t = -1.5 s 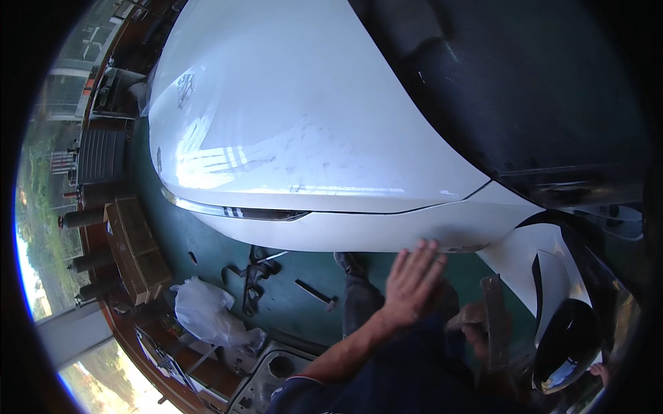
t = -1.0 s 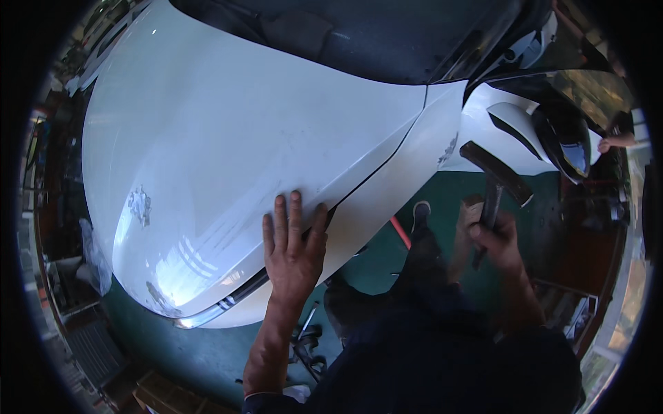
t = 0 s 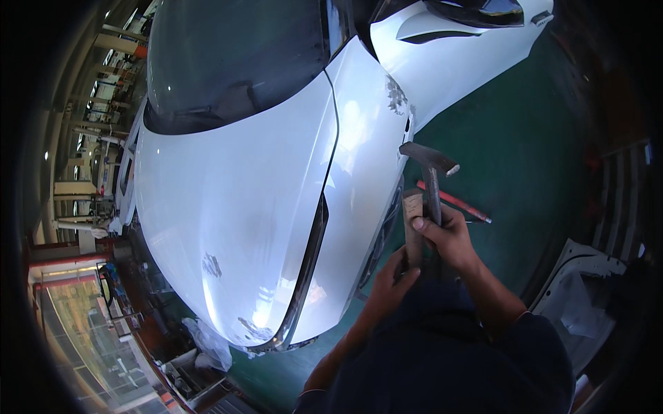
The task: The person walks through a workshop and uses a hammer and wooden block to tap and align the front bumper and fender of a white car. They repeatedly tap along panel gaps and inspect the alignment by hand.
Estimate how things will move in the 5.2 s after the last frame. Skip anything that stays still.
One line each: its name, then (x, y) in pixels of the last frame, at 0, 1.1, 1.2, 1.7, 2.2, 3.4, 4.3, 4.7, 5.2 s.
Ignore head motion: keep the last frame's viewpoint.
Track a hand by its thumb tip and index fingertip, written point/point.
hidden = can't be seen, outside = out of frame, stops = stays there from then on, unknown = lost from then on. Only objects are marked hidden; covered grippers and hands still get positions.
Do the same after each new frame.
metal hammer: (432, 191) (450, 152) (448, 151) (411, 151) (393, 158) (416, 124) (464, 143) (461, 151) (439, 177)
long wooden block: (413, 228) (377, 175) (378, 173) (383, 166) (382, 164) (390, 165) (460, 175) (454, 181) (412, 224)
left hand: (416, 270)/(408, 247) (393, 183)/(399, 184) (394, 179)/(400, 180) (400, 173)/(404, 170) (405, 171)/(405, 167) (411, 175)/(414, 170) (353, 200)/(342, 173) (338, 189)/(340, 162) (385, 263)/(379, 237)
right hand: (417, 222)/(412, 214) (448, 175)/(446, 166) (446, 176)/(442, 164) (414, 167)/(409, 156) (399, 168)/(401, 158) (409, 151)/(408, 147) (456, 167)/(451, 160) (451, 174)/(447, 168) (424, 190)/(421, 195)

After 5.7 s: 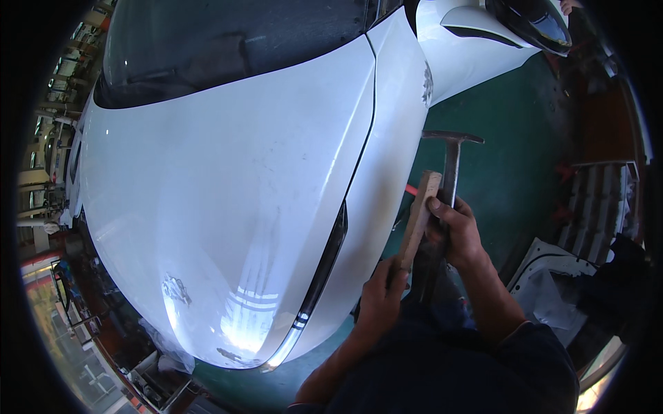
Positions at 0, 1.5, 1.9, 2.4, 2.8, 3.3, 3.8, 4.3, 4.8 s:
metal hammer: (450, 186) (487, 174) (458, 154) (460, 151) (458, 154) (458, 158) (468, 158) (467, 143) (461, 141)
long wooden block: (416, 223) (448, 223) (425, 200) (393, 193) (405, 193) (398, 196) (409, 196) (401, 180) (414, 164)
left hand: (405, 272)/(397, 259) (435, 263)/(433, 248) (417, 247)/(409, 244) (402, 232)/(395, 230) (421, 236)/(400, 226) (393, 239)/(421, 227) (415, 239)/(410, 226) (426, 208)/(420, 201) (431, 183)/(428, 181)
right hand: (433, 199)/(428, 199) (469, 184)/(465, 181) (436, 166)/(435, 158) (445, 170)/(445, 157) (445, 176)/(444, 163) (445, 178)/(443, 167) (454, 179)/(452, 167) (460, 166)/(457, 158) (454, 167)/(447, 152)

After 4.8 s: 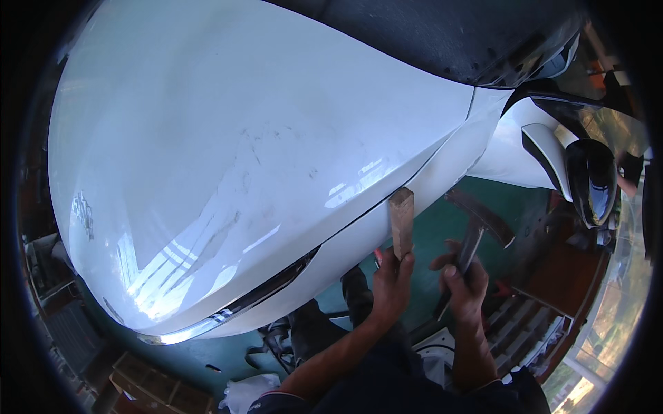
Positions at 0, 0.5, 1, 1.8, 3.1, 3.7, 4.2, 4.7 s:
metal hammer: (469, 246) (441, 249) (431, 248) (481, 271) (459, 272) (445, 284) (417, 270) (451, 266)
long wooden block: (402, 228) (404, 230) (405, 235) (404, 234) (380, 247) (376, 245) (374, 239) (373, 252)
left hand: (408, 257)/(404, 250) (416, 258)/(413, 253) (420, 262)/(412, 256) (419, 261)/(418, 257) (398, 272)/(397, 260) (394, 270)/(390, 258) (396, 273)/(392, 257) (396, 283)/(394, 271)
right hand: (448, 267)/(447, 243) (427, 275)/(432, 259) (421, 264)/(429, 249) (449, 290)/(468, 270) (440, 281)/(440, 279) (422, 291)/(433, 281) (410, 281)/(423, 268) (417, 283)/(428, 259)

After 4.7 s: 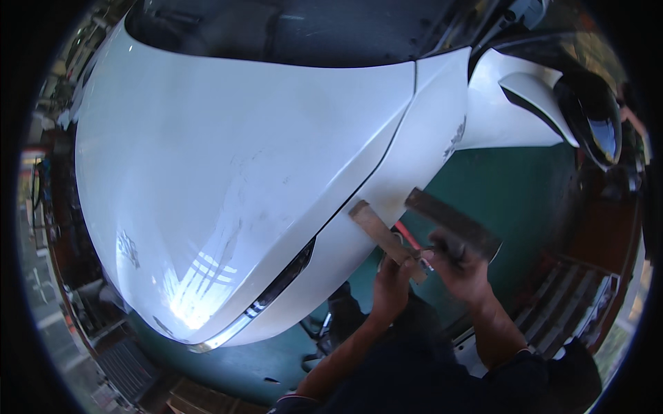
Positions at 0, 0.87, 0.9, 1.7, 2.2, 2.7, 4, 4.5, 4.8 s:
metal hammer: (454, 238) (463, 284) (463, 285) (466, 287) (452, 247) (443, 244) (403, 225) (448, 247) (442, 244)
long wooden block: (385, 239) (433, 300) (433, 301) (431, 306) (380, 247) (386, 229) (380, 216) (393, 237) (394, 221)
left hand: (411, 265)/(410, 254) (325, 190)/(355, 162) (321, 196)/(349, 169) (337, 281)/(348, 245) (397, 278)/(393, 271) (411, 252)/(406, 243) (423, 249)/(416, 238) (419, 258)/(414, 251) (423, 247)/(416, 238)
right hand: (422, 260)/(430, 235) (441, 293)/(439, 287) (441, 295)/(439, 288) (437, 302)/(437, 290) (429, 262)/(428, 254) (429, 265)/(429, 256) (410, 252)/(422, 236) (428, 260)/(433, 247) (423, 258)/(430, 243)

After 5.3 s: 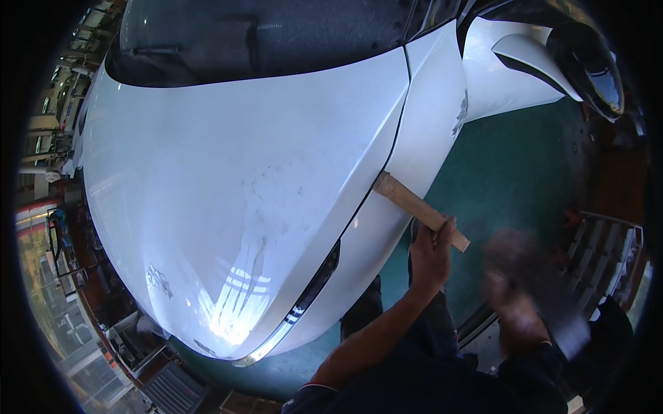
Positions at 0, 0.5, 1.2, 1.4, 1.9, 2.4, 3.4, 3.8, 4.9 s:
metal hammer: (530, 292) (467, 225) (455, 233) (455, 236) (417, 231) (475, 249) (503, 274) (506, 304) (464, 328)
long wooden block: (420, 210) (420, 227) (403, 221) (402, 220) (386, 201) (454, 274) (479, 293) (483, 324) (452, 333)
left hand: (448, 227)/(442, 220) (445, 244)/(439, 239) (434, 239)/(430, 229) (432, 237)/(428, 228) (434, 243)/(429, 235) (450, 297)/(443, 280) (346, 206)/(364, 170) (334, 292)/(342, 263) (400, 207)/(402, 164)
right hand: (459, 254)/(469, 231) (451, 238)/(457, 232) (442, 249)/(447, 235) (441, 249)/(450, 236) (429, 246)/(434, 229) (462, 264)/(458, 257) (490, 278)/(484, 272) (495, 306)/(492, 309) (454, 333)/(454, 335)

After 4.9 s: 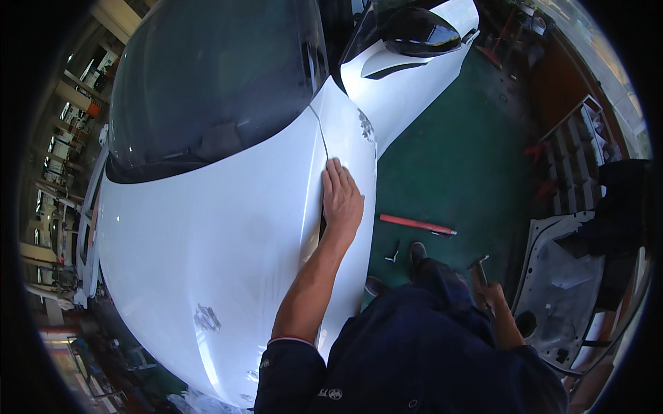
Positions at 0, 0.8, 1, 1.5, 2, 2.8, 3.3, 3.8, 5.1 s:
metal hammer: (484, 279) (479, 266) (482, 254) (481, 249) (480, 249) (487, 225) (457, 214) (447, 209) (433, 248)
long wooden block: (477, 290) (476, 278) (482, 273) (486, 272) (487, 271) (511, 228) hidden hidden hidden
left hand: (359, 197)/(343, 168) (361, 225)/(332, 204) (366, 241)/(337, 224) (362, 241)/(338, 222) (349, 261)/(326, 243) (349, 274)/(321, 270) (306, 376)/(290, 383) (294, 387)/(283, 390) (298, 365)/(283, 376)
right hand: (478, 288)/(480, 290) (477, 269)/(478, 273) (480, 259)/(481, 264) (480, 254)/(481, 258) (480, 254)/(481, 256) (485, 234)/(489, 234) (464, 228)/(471, 223) (466, 221)/(472, 212) (442, 253)/(450, 244)

